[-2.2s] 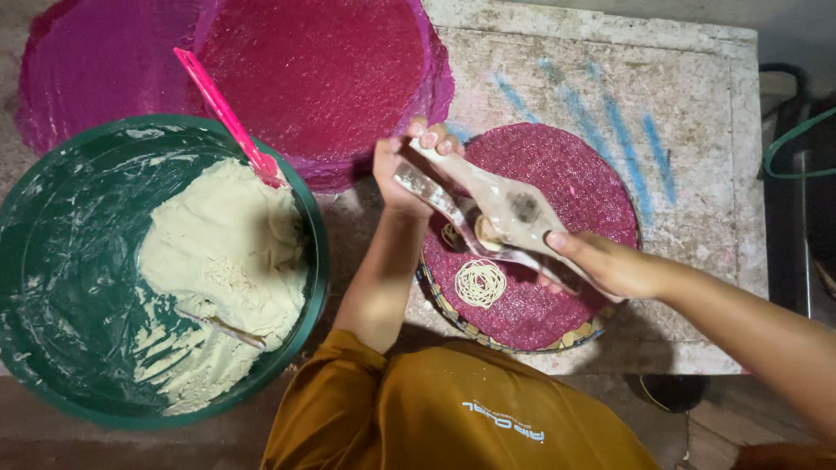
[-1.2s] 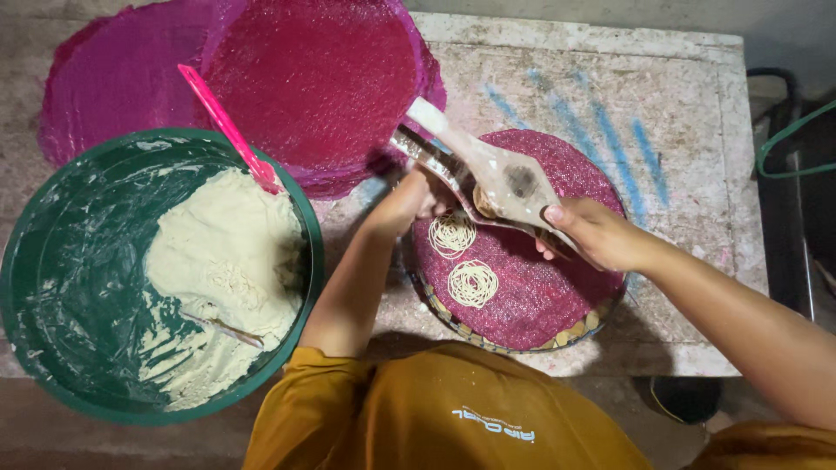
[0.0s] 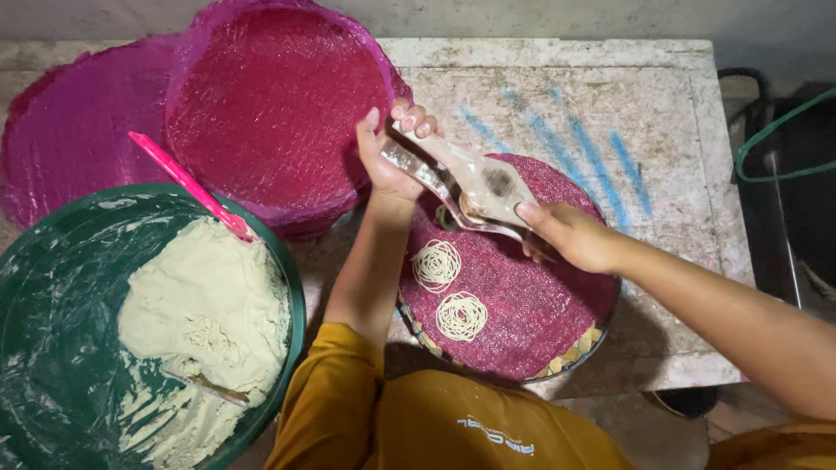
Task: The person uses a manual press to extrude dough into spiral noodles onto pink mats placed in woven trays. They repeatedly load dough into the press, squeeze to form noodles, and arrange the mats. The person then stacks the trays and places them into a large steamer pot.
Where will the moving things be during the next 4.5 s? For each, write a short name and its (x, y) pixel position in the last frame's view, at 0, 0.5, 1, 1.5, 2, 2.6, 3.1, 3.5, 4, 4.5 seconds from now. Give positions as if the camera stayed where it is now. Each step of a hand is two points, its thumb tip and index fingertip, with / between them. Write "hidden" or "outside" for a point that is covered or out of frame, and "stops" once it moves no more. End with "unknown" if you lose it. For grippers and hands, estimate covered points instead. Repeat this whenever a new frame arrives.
wooden hand dough press: (483, 193) (489, 187) (504, 166) (541, 149) (535, 162) (523, 156) (546, 151) (567, 134) (582, 184) (580, 172)
left hand: (375, 113)/(396, 123) (381, 107)/(400, 114) (436, 137)/(449, 139) (421, 190)/(426, 167) (441, 76)/(462, 95) (433, 75)/(450, 93) (466, 96)/(497, 121) (476, 149)/(475, 133) (492, 90)/(521, 117) (496, 94)/(517, 116)
right hand: (527, 206)/(531, 251) (532, 198)/(540, 248) (549, 181)/(546, 214) (580, 173)/(568, 205) (580, 177)/(576, 213) (564, 170)/(560, 206) (589, 167)/(589, 200) (600, 162)/(597, 193) (623, 197)/(620, 241) (621, 193)/(621, 220)

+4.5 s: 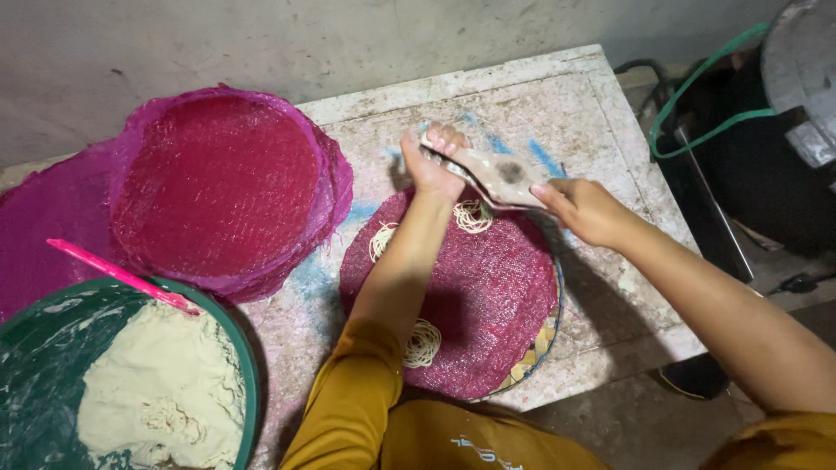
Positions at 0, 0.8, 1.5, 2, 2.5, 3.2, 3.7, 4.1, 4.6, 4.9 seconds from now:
wooden hand dough press: (499, 179) (514, 169) (537, 153) outside outside outside outside outside outside outside
metal dough knife: (179, 466) (179, 466) (179, 466) hidden hidden (189, 412) (198, 407) (247, 403) (140, 469) outside
left hand: (408, 127)/(430, 142) (443, 141)/(480, 165) (468, 197)/(465, 160) outside outside outside outside outside outside outside/(80, 453)
right hand: (538, 190)/(550, 215) (552, 183)/(555, 208) (567, 198)/(563, 204) outside/(453, 443) outside/(287, 442) (219, 415)/(221, 409) (214, 397)/(208, 393) (261, 417)/(257, 408) outside outside

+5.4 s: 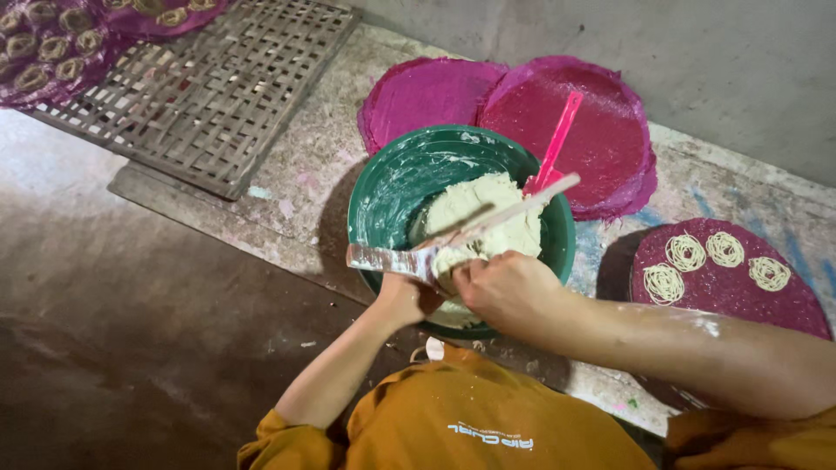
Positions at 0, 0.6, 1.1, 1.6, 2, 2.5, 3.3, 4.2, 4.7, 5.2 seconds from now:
wooden hand dough press: (434, 257) (431, 244) (432, 243) (403, 182) (400, 174) (625, 280) (798, 347) (793, 315) (796, 303) (801, 302)
metal dough knife: (464, 265) (458, 258) (459, 255) (448, 249) (447, 238) (443, 273) stops
left hand: (460, 274)/(456, 240) (445, 274)/(440, 228) (435, 254)/(431, 216) (417, 199)/(409, 166) (402, 196)/(368, 149) (575, 327)/(593, 311) (789, 360)/(755, 358) (726, 222)/(751, 210) (722, 208)/(742, 208) (730, 199)/(757, 204)
right hand: (480, 282)/(474, 270) (490, 269)/(481, 258) (498, 274)/(486, 261) (481, 276)/(464, 248) (482, 265)/(467, 239) (738, 250)/(661, 196) outside/(819, 354) outside/(793, 382) outside/(798, 382) outside/(801, 372)

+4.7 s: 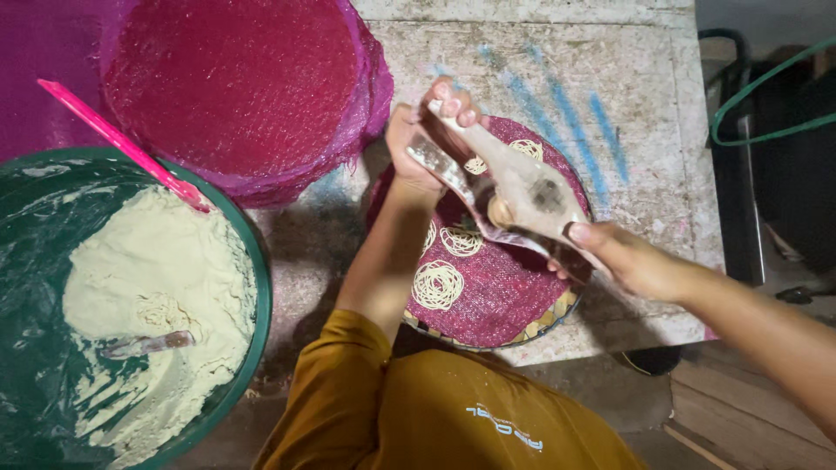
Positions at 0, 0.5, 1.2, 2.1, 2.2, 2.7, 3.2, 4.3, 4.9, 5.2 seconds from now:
wooden hand dough press: (522, 202) (530, 194) (559, 176) (666, 225) (672, 231) (704, 233) (517, 256) (521, 210) (521, 178) (553, 180)
spiral noodle nest: (461, 238) (461, 238) (461, 238) (458, 228) (451, 217) (354, 226) hidden hidden hidden hidden
left hand: (417, 115)/(436, 106) (425, 95)/(454, 91) (443, 236)/(445, 197) (457, 226)/(458, 222) (448, 208)/(448, 202) (344, 212)/(361, 184) (380, 153)/(465, 128) (416, 126)/(435, 127) (443, 201)/(463, 183) (437, 248)/(433, 198)
right hand: (575, 229)/(554, 269) (580, 225)/(558, 255) (612, 219)/(564, 231) (737, 297)/(620, 240) (744, 306)/(625, 242) (771, 318)/(664, 233) (581, 264)/(529, 269) (564, 228)/(565, 270) (565, 209)/(547, 229) (603, 213)/(569, 239)

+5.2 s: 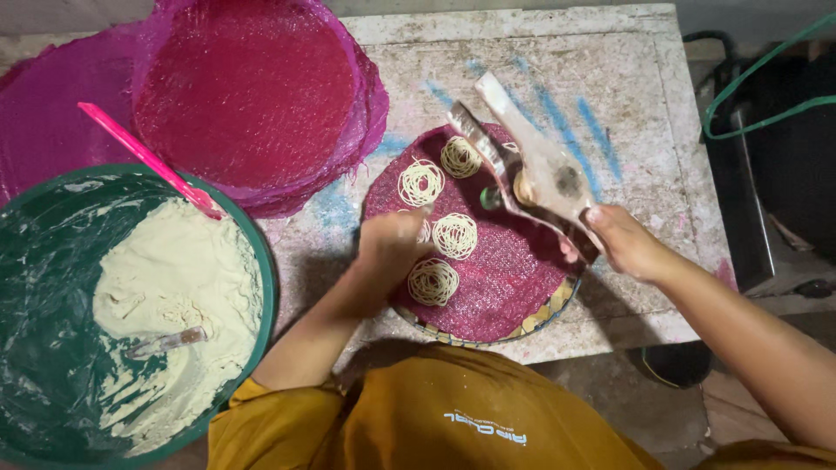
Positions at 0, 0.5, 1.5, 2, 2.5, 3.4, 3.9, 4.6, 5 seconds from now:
wooden hand dough press: (542, 180) (537, 172) (535, 155) (564, 142) (520, 286) (517, 284) (520, 260) (536, 243) (537, 231)
left hand: (435, 252)/(429, 204) (431, 77)/(458, 93) (434, 75)/(470, 81) (480, 167)/(465, 146) (412, 196)/(447, 215) (424, 203)/(444, 224) (457, 218)/(479, 240) (440, 145)/(465, 180) (442, 151)/(462, 180)
right hand: (590, 208)/(562, 237) (579, 189)/(573, 231) (576, 176)/(581, 212) (593, 174)/(583, 197) (574, 292)/(565, 337) (562, 304)/(568, 328) (564, 293)/(558, 303) (580, 259)/(577, 291) (574, 250)/(584, 277)

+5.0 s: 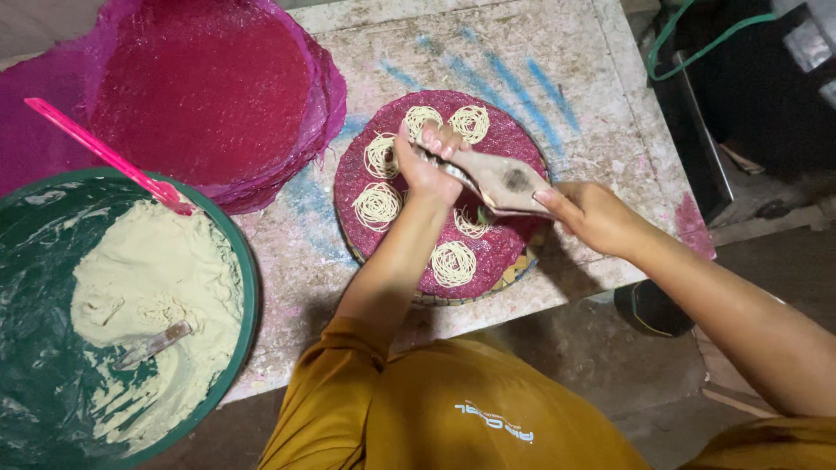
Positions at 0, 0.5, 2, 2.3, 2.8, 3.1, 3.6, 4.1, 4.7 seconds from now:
wooden hand dough press: (503, 183) (506, 170) (348, 432) (215, 365) (190, 320) (130, 328) (68, 369) (14, 377) (8, 386)
metal dough knife: (154, 345) (154, 345) (154, 345) (154, 345) (154, 345) (154, 345) (154, 345) (160, 323) (165, 304)
spiral noodle nest: (472, 219) (472, 219) (472, 219) (471, 216) (470, 212) (477, 197) (384, 196) outside outside
left hand: (401, 119)/(424, 144) (408, 105)/(427, 128) (337, 389)/(356, 366) (171, 401)/(203, 372) (225, 356)/(234, 329) (179, 367)/(198, 342) (113, 381)/(88, 363) (54, 364)/(1, 364) (42, 366)/outside
right hand: (540, 194)/(554, 221) (544, 181)/(550, 186) (430, 452)/(441, 399) (437, 279)/(438, 267) (473, 227)/(474, 207) (496, 194)/(494, 187) (411, 200)/(399, 178) (143, 317)/(91, 316) (210, 297)/(193, 287)

